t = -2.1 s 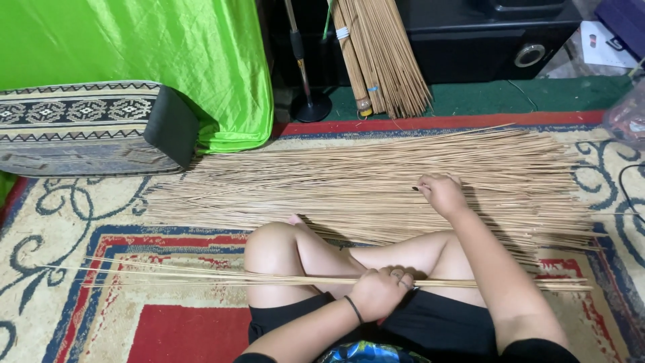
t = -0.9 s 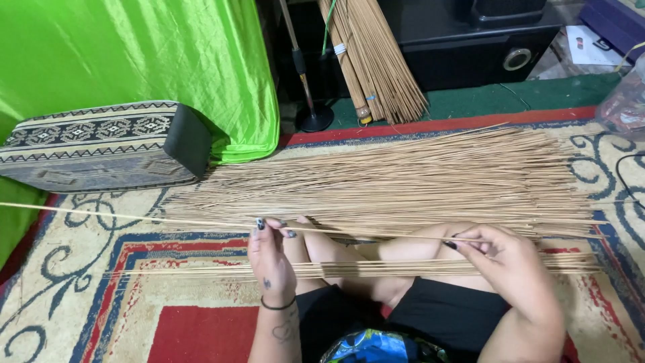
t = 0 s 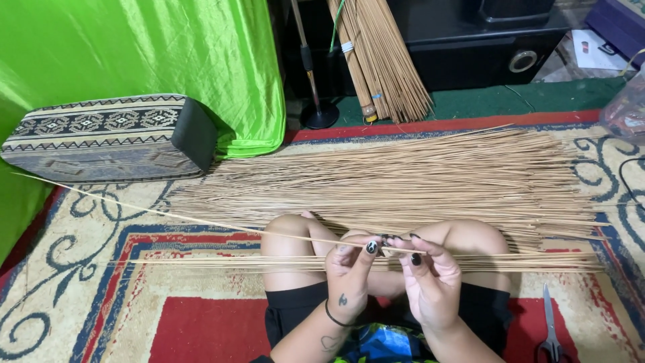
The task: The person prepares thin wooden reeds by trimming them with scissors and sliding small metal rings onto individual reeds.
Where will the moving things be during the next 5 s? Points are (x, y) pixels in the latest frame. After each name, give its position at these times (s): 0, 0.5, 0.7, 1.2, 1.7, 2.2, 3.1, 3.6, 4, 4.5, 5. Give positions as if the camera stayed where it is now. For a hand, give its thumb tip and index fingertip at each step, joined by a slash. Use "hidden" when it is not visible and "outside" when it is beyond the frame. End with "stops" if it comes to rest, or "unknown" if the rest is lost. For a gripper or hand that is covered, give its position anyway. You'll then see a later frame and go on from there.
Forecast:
thin wooden reed: (207, 222) (193, 244) (192, 237) (193, 234) (194, 245) (205, 247) (230, 242) (244, 245) (254, 245) (285, 256) (305, 254)
left hand: (375, 246)/(380, 243) (383, 254)/(390, 250) (377, 253)/(372, 250) (365, 253)/(367, 246) (367, 253)/(368, 249) (367, 254)/(366, 250) (360, 257)/(364, 252) (365, 257)/(366, 251) (360, 256)/(364, 249) (365, 260)/(369, 253) (357, 260)/(362, 247)
right hand: (414, 262)/(413, 244) (428, 259)/(433, 259) (422, 262)/(428, 252) (426, 259)/(431, 256) (430, 259)/(436, 257) (424, 261)/(429, 254) (431, 262)/(440, 259) (437, 261)/(446, 259) (425, 261)/(436, 257) (421, 265)/(427, 255) (433, 265)/(446, 262)

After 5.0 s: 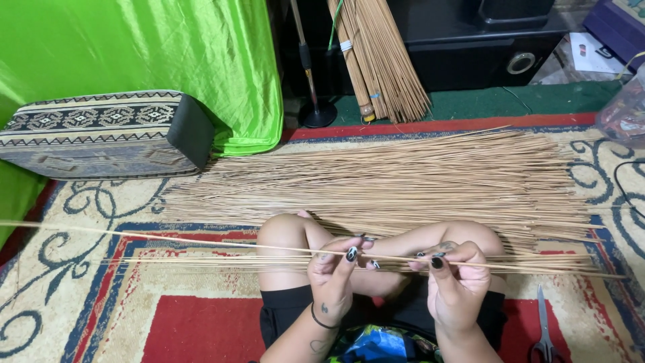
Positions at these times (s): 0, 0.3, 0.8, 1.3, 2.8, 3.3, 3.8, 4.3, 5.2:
thin wooden reed: (302, 250) (318, 258) (332, 255) (348, 259) (405, 268) (405, 264) (395, 256) (361, 251) (416, 270)
left hand: (355, 256)/(360, 243) (356, 259)/(359, 254) (362, 261)/(369, 251) (360, 260)/(361, 255) (362, 260)/(359, 256) (366, 263)/(367, 256) (346, 251)/(348, 246) (360, 255)/(364, 247) (366, 266)/(368, 262)
right hand: (431, 262)/(444, 260) (429, 264)/(442, 262) (426, 261)/(440, 257) (418, 269)/(427, 262) (422, 273)/(433, 269) (424, 269)/(434, 267) (446, 260)/(456, 256) (436, 265)/(446, 262) (426, 272)/(438, 272)

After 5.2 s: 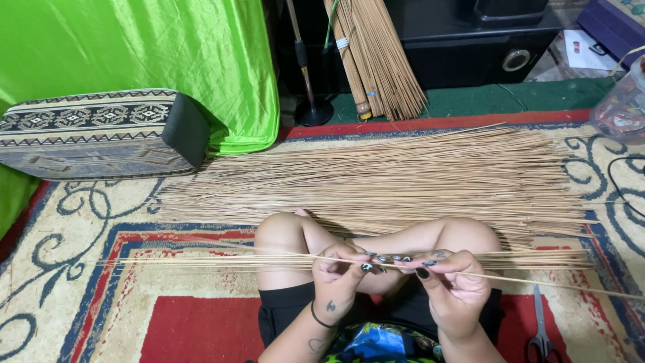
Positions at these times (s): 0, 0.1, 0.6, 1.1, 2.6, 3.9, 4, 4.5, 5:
thin wooden reed: (413, 268) (413, 265) (428, 264) (440, 267) (450, 267) (441, 258) (441, 261) (446, 251) (460, 238)
left hand: (364, 265)/(366, 260) (358, 263)/(361, 258) (351, 259)/(354, 250) (365, 264)/(367, 257) (367, 258)/(376, 252) (357, 254)/(373, 248) (362, 255)/(370, 250) (334, 246)/(336, 246) (328, 240)/(317, 217)
right hand: (423, 270)/(435, 270) (435, 266)/(448, 267) (446, 265)/(461, 263) (431, 267)/(446, 264) (423, 264)/(431, 263) (423, 259)/(430, 254) (417, 259)/(424, 258) (421, 252)/(429, 248) (455, 233)/(459, 228)

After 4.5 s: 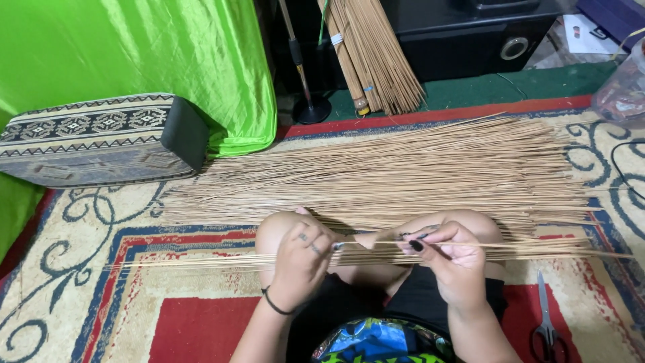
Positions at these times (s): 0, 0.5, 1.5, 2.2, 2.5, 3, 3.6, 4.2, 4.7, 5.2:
thin wooden reed: (443, 244) (459, 230) (465, 233) (443, 248) (443, 236) (459, 224) (438, 246) (452, 226) (353, 243) (366, 251)
left hand: (332, 243)/(334, 243) (325, 237)/(314, 214) (265, 241)/(273, 235) (360, 240)/(374, 230) (310, 230)/(320, 223) (196, 237)/(202, 228) (381, 262)/(379, 235) (293, 252)/(276, 238) (358, 242)/(369, 241) (361, 249)/(366, 246)
right hand: (419, 246)/(427, 242) (453, 226)/(457, 221) (502, 226)/(486, 230) (412, 244)/(407, 242) (434, 236)/(439, 234) (504, 223)/(513, 222) (422, 244)/(418, 248) (499, 223)/(492, 226) (416, 243)/(418, 247) (412, 253)/(415, 252)

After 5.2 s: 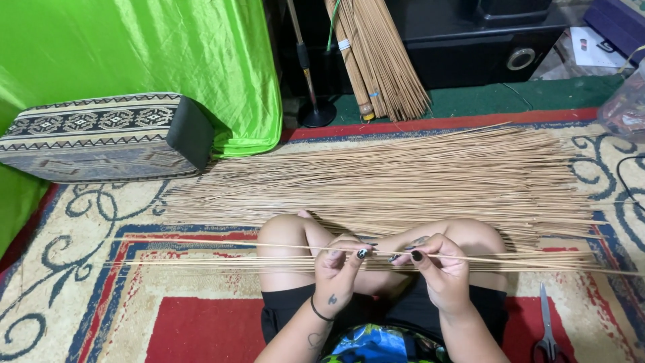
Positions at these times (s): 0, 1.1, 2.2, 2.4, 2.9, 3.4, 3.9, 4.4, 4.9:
thin wooden reed: (368, 252) (351, 255) (346, 257) (346, 250) (336, 250) (331, 257) (326, 259) (321, 258) (306, 267)
left hand: (362, 250)/(368, 248) (356, 251)/(356, 241) (359, 255)/(359, 247) (351, 246)/(350, 238) (357, 256)/(357, 245) (353, 258)/(353, 251) (355, 260)/(354, 257) (354, 258)/(353, 253) (359, 263)/(358, 258)
right hand: (413, 256)/(416, 255) (423, 251)/(425, 242) (422, 250)/(431, 248) (417, 258)/(422, 250) (424, 257)/(428, 254) (431, 255)/(439, 253) (430, 256)/(436, 252) (431, 259)/(439, 258) (425, 256)/(432, 253)

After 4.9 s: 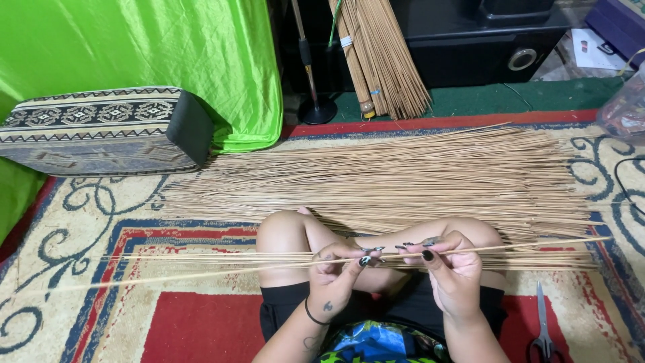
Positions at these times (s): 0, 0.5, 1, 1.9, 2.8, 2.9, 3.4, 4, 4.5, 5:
thin wooden reed: (307, 263) (292, 246) (282, 252) (246, 246) (226, 256) (226, 260) (222, 267) (206, 264) (201, 247) (231, 257)
left hand: (362, 259)/(361, 255) (342, 248)/(341, 243) (342, 250)/(341, 241) (352, 252)/(350, 247) (352, 255)/(352, 251) (354, 257)/(353, 251) (358, 261)/(355, 250) (358, 257)/(351, 253) (349, 252)/(343, 250) (377, 264)/(381, 255)
right hand: (427, 253)/(434, 250) (431, 255)/(436, 251) (428, 252)/(438, 257) (425, 257)/(431, 254) (427, 257)/(428, 251) (430, 257)/(435, 254) (435, 257)/(435, 255) (440, 256)/(427, 251) (429, 254)/(421, 245) (471, 239)/(459, 238)

